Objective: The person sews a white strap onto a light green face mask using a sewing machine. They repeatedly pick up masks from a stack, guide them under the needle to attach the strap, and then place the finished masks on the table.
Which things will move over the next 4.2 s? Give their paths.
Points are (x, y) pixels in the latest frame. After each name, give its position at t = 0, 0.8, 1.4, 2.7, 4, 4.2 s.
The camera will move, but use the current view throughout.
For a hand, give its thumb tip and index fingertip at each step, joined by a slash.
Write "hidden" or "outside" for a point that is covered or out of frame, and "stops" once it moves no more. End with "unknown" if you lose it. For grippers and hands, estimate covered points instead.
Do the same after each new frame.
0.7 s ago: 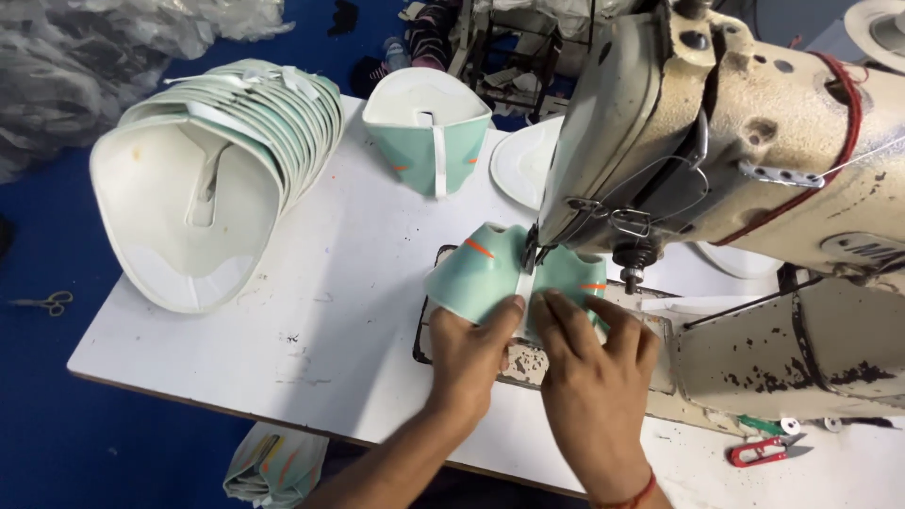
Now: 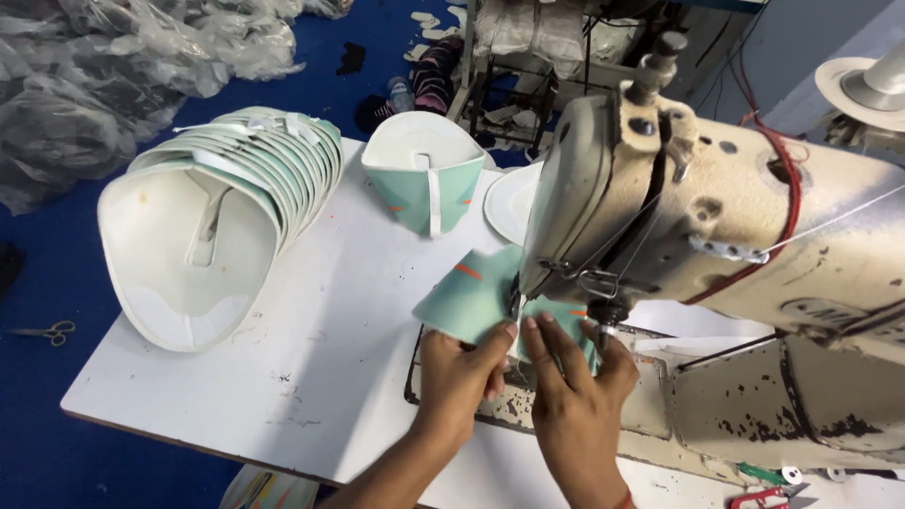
light green mask with white strap: (502, 303) (492, 284) (493, 273) (499, 289) (490, 302) (490, 302)
left hand: (512, 329)/(505, 341) (509, 328)/(504, 341) (498, 316)/(500, 330) (499, 313)/(498, 329) outside/(443, 458) outside/(453, 451)
right hand: (552, 377)/(529, 324) (540, 352)/(521, 325) (551, 369)/(521, 323) (839, 432)/(866, 456) (490, 499)/(484, 443) (492, 480)/(486, 448)

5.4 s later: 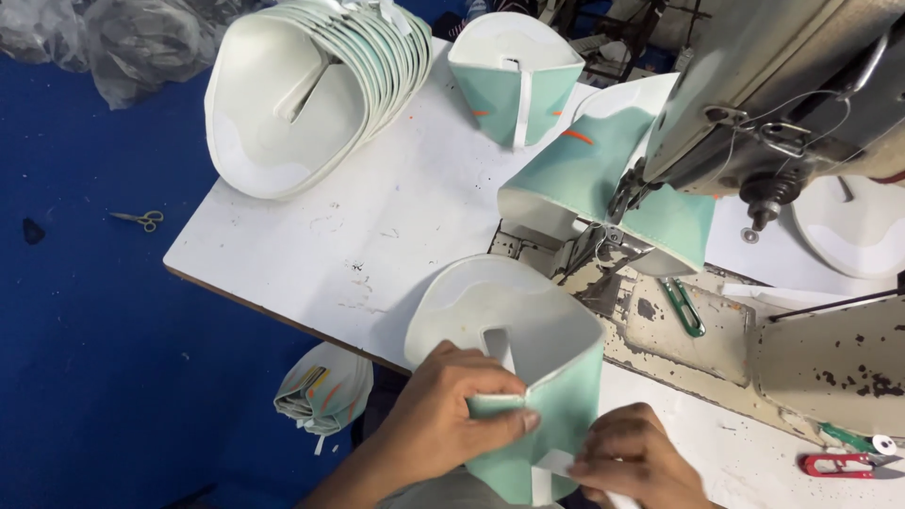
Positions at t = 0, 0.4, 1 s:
light green mask with white strap: (515, 370) (526, 392) (530, 399)
left hand: (529, 422)/(513, 403) (543, 442)/(534, 431) (547, 452)/(537, 437)

